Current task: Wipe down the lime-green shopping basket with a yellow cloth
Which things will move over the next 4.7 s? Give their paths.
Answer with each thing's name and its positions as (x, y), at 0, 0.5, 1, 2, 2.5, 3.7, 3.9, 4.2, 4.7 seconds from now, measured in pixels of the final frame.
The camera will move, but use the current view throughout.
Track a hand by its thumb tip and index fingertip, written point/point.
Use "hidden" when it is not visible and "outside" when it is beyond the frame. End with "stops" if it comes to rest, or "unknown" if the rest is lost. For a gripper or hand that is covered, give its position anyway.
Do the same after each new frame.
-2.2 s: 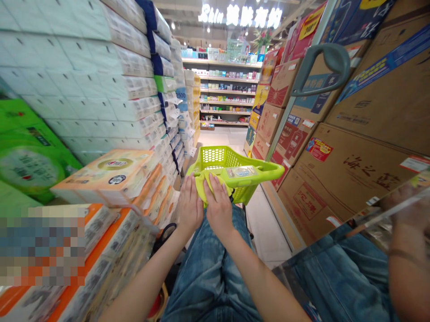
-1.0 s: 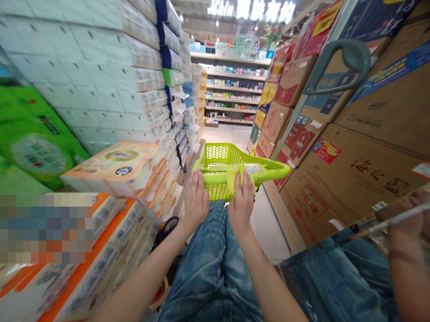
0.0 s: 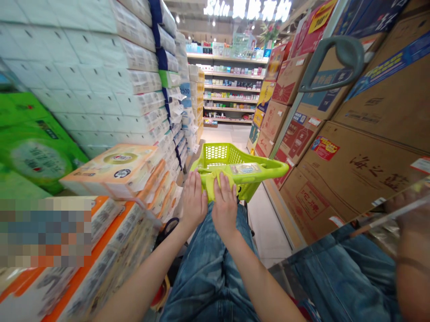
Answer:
yellow cloth with black trim: (218, 182) (243, 176) (211, 183) (236, 178) (227, 182) (244, 179) (249, 196) (248, 220) (235, 217)
lime-green wheeled shopping basket: (230, 167) (227, 168) (229, 168) (232, 168) (234, 170) (233, 166) (235, 166) (239, 169) (239, 169)
left hand: (204, 193)/(199, 174) (205, 193)/(199, 174) (203, 192)/(198, 174) (204, 193)/(199, 174) (201, 192)/(198, 173) (228, 194)/(232, 174) (230, 195)/(234, 175) (237, 192)/(244, 180) (238, 200)/(243, 200)
right hand: (216, 195)/(214, 178) (245, 194)/(243, 170) (214, 198)/(207, 181) (241, 194)/(236, 171) (233, 195)/(225, 177) (247, 193)/(244, 175) (255, 196)/(254, 183) (256, 200)/(246, 192) (254, 206)/(253, 200)

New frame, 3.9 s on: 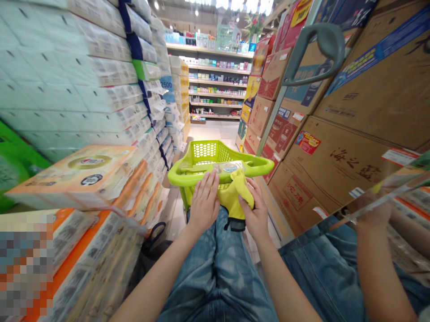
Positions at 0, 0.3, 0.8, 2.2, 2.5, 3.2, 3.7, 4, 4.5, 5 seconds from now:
yellow cloth with black trim: (235, 197) (235, 222) (221, 220) (249, 243) (228, 231) (233, 223) (231, 223) (233, 222) (235, 226) (251, 212)
left hand: (216, 196)/(219, 175) (221, 194)/(229, 180) (223, 202)/(229, 202) (237, 229)/(241, 231) (218, 204)/(224, 200) (213, 211)/(212, 207) (223, 214)/(230, 211) (219, 205)/(226, 194) (212, 211)/(212, 220) (222, 218)/(226, 183)
right hand: (241, 196)/(240, 183) (242, 201)/(233, 192) (240, 207)/(239, 200) unknown

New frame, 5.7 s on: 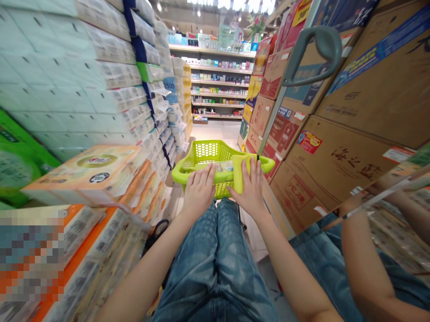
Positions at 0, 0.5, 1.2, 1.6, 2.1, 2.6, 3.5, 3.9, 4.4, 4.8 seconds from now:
yellow cloth with black trim: (244, 170) (226, 172) (238, 171) (229, 173) (254, 170) (257, 167) (240, 170) (254, 168) (228, 171) (231, 171)
left hand: (214, 184)/(216, 164) (207, 188)/(212, 170) (206, 190)/(210, 172) (212, 190)/(214, 172) (211, 190)/(212, 172) (209, 190)/(211, 172) stops
right hand: (233, 184)/(243, 161) (225, 186)/(224, 167) (239, 186)/(236, 167) (227, 189)/(227, 168) (245, 186)/(253, 164) (251, 186)/(257, 164) (235, 188)/(236, 165) (250, 187)/(250, 165) (229, 189)/(223, 172) (228, 190)/(227, 170)

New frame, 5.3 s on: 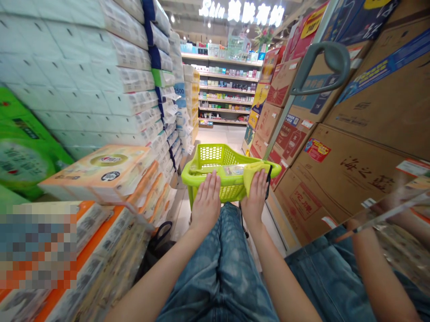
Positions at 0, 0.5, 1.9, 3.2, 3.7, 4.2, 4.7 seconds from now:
yellow cloth with black trim: (257, 174) (259, 173) (245, 176) (228, 178) (233, 177) (254, 174) (264, 174)
right hand: (250, 193)/(257, 173) (252, 192)/(261, 171) (238, 195)/(248, 174) (229, 197)/(228, 179) (231, 195)/(237, 175) (242, 193)/(254, 173) (254, 193)/(266, 171)

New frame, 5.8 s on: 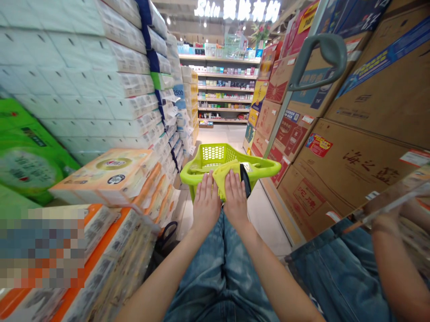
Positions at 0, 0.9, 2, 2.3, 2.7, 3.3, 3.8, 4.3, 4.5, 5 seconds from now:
yellow cloth with black trim: (230, 175) (253, 172) (228, 176) (266, 170) (239, 173) (240, 173) (228, 176) (243, 173) (232, 176) (227, 176)
right hand: (230, 194)/(228, 174) (250, 193)/(254, 172) (228, 196)/(231, 176) (253, 191)/(268, 169) (240, 193)/(243, 173) (243, 192)/(243, 171) (229, 194)/(228, 174) (238, 192)/(247, 170) (233, 194)/(232, 174) (229, 196)/(233, 175)

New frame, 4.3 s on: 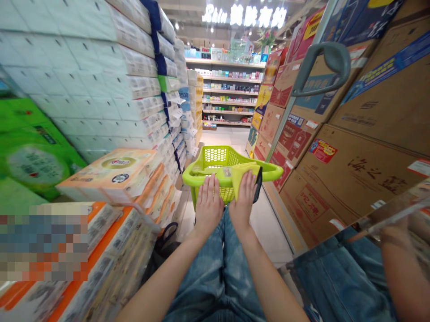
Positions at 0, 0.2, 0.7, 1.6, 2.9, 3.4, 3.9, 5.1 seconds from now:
yellow cloth with black trim: (245, 176) (233, 179) (228, 179) (234, 180) (237, 179) (267, 175) (231, 180) (273, 177)
right hand: (239, 196)/(249, 174) (234, 197)/(234, 177) (230, 199)/(234, 178) (235, 199)/(235, 180) (229, 198)/(238, 180) (257, 194)/(270, 175) (232, 200)/(231, 180) (261, 197)/(275, 175)

